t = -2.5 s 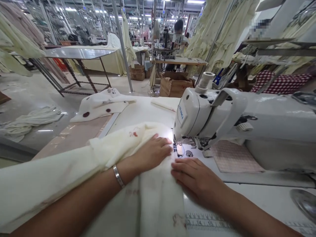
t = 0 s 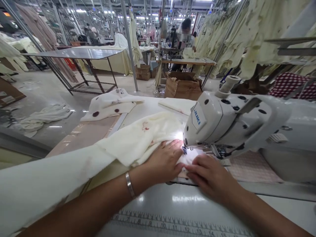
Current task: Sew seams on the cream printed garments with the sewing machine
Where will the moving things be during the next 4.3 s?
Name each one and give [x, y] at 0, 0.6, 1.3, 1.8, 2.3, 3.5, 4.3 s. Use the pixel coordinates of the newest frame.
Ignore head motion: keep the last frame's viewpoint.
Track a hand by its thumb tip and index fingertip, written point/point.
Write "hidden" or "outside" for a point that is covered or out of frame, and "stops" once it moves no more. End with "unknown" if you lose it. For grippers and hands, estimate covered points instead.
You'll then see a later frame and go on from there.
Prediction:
cream printed garment: [133, 142] [135, 142] [137, 141] [138, 140] [125, 168] [81, 201] [106, 216]
left hand: [182, 165]/[183, 154] [182, 162]/[181, 161] [185, 162]/[181, 166] [184, 152]/[179, 155] [172, 181]/[168, 172] [152, 167]/[151, 148] [153, 151]/[152, 148]
right hand: [191, 173]/[184, 168] [189, 174]/[185, 169] [199, 162]/[196, 159] [201, 156]/[194, 153] [202, 166]/[196, 165] outside/[146, 213] outside/[161, 220]

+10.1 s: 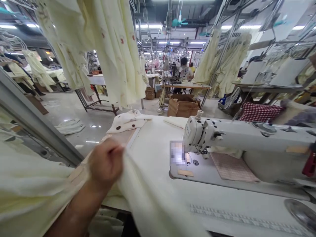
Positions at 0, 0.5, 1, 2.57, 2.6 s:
cream printed garment: [133, 188] [141, 181] hidden [156, 166] [157, 163]
left hand: [125, 143]/[124, 149] [171, 167]/[169, 153] unknown

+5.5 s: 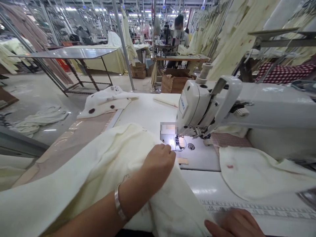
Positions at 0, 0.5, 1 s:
cream printed garment: [123, 168] [129, 156] [134, 163]
left hand: [169, 160]/[171, 158] [179, 161]/[179, 147] [183, 171]/[178, 155]

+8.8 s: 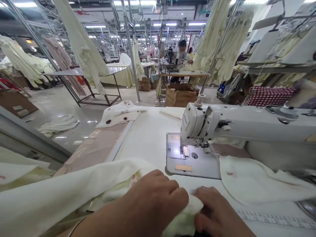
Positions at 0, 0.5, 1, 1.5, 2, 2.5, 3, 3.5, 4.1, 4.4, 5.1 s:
cream printed garment: [121, 184] [153, 203] [93, 211] [140, 212] [167, 222] [191, 201] [166, 212] outside [144, 197] [150, 190] [153, 191]
right hand: [196, 209]/[201, 209] [194, 182]/[189, 174] [188, 196]/[195, 188] [193, 175]/[197, 170] [169, 196]/[177, 194] [189, 182]/[189, 178] [185, 177]/[187, 174] [182, 194]/[185, 192] unknown

